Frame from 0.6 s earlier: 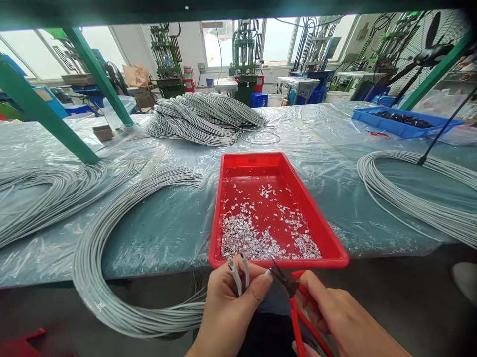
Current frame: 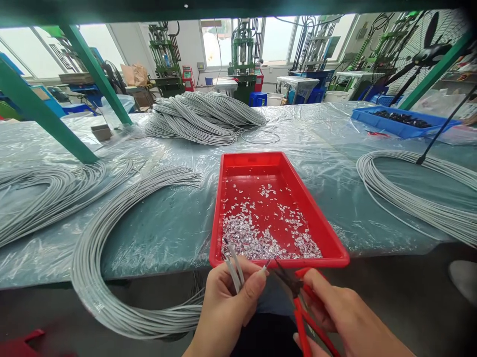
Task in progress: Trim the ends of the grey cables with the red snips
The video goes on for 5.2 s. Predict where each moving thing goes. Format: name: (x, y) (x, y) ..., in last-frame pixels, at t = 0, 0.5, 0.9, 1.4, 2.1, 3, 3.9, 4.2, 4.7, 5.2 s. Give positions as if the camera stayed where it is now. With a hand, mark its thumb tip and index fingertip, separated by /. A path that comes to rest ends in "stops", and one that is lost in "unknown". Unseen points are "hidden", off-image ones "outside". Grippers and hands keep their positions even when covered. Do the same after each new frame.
red-handled snips: (298, 294) (331, 290) (312, 271) (314, 269) (307, 271) (306, 289) (298, 279) (299, 276) (336, 238) (353, 268)
small bunch of grey cables: (238, 278) (241, 278) (245, 286) (243, 287) (244, 278) (246, 281) (243, 275) (243, 272) (254, 277) (265, 282)
left hand: (272, 269)/(262, 284) (272, 274)/(269, 287) (272, 275)/(276, 288) (268, 275)/(274, 283) (269, 270)/(271, 279) (276, 270)/(277, 267) (272, 263)/(271, 263) (268, 261)/(271, 261) unknown
right hand: (305, 321)/(301, 308) (299, 285)/(309, 278) (272, 279)/(276, 278) (278, 273)/(284, 283) (286, 285)/(279, 264) (307, 312)/(289, 272) (317, 325)/(303, 305) (299, 288)/(288, 259) (319, 247)/(324, 241) (328, 269)/(328, 264)

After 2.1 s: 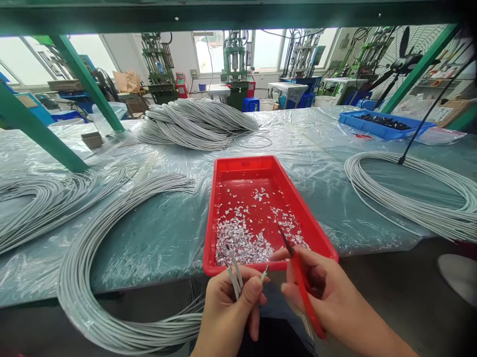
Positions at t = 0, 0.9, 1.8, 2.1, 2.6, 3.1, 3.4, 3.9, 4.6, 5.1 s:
red-handled snips: (298, 273) (298, 290) (291, 281) (291, 277) (324, 239) (341, 267) (313, 276) (304, 293) (295, 300) (318, 299)
small bunch of grey cables: (237, 283) (239, 286) (236, 280) (236, 277) (247, 281) (258, 286) (257, 291) (235, 289) (239, 288) (245, 295)
left hand: (260, 273)/(264, 282) (267, 273)/(270, 270) (264, 266)/(264, 266) (260, 265)/(264, 264) unknown
right hand: (278, 288)/(272, 266) (299, 314)/(282, 274) (310, 326)/(296, 307) (290, 290)/(281, 261) (308, 248)/(313, 241) (317, 269)/(319, 265) (281, 291)/(287, 267) (303, 343)/(285, 269) (305, 344)/(300, 325) (274, 320)/(271, 307)

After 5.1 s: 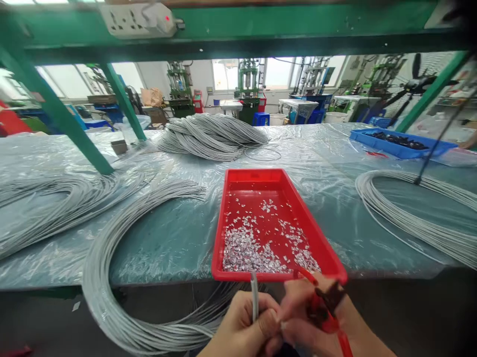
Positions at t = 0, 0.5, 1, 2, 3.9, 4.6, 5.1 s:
red-handled snips: (326, 307) (318, 290) (300, 243) (294, 286) (328, 278) (300, 290) (317, 286)
small bunch of grey cables: (255, 299) (247, 285) (230, 278) (238, 280) hidden (242, 280) (248, 283)
left hand: (279, 308)/(281, 333) (275, 282)/(275, 290) (260, 266)/(261, 262) (268, 270)/(270, 275) unknown
right hand: (284, 324)/(280, 313) (271, 286)/(285, 303) (292, 261)/(282, 225) (304, 322)/(290, 308) (321, 309)/(312, 255) (309, 319)/(295, 286) (268, 276)/(278, 272)

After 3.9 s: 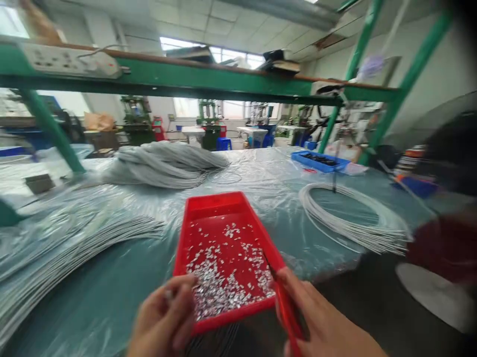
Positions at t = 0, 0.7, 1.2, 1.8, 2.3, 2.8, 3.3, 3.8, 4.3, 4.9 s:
red-handled snips: (283, 299) (262, 325) (268, 318) (277, 324) (263, 309) (268, 290) (257, 315) (250, 263) (265, 260) (268, 344)
small bunch of grey cables: hidden (190, 345) (200, 344) (200, 353) (201, 354) (194, 336) (199, 327) (202, 296) (217, 353) outside
right hand: (281, 340)/(269, 279) outside/(258, 322) (223, 325)/(234, 314) (233, 322)/(242, 325) (225, 309)/(235, 321) (252, 321)/(255, 267) outside/(251, 318) (244, 271)/(249, 274) (256, 278)/(257, 268) outside/(260, 332)

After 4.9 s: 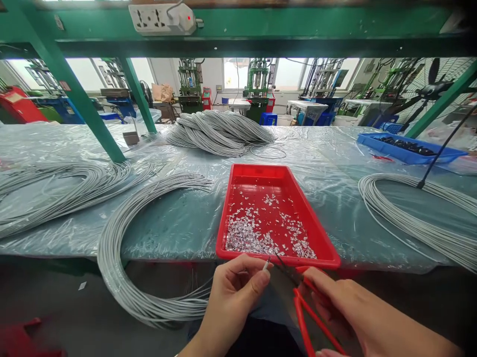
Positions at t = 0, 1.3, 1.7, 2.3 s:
red-handled snips: (300, 290) (294, 293) (344, 288) (297, 289)
left hand: (270, 270)/(268, 274) (278, 254)/(269, 260) (265, 263)/(262, 269) (274, 269)/(275, 267)
right hand: (315, 350)/(292, 280) (292, 337)/(291, 296) (305, 313)/(304, 276) (302, 327)/(301, 318)

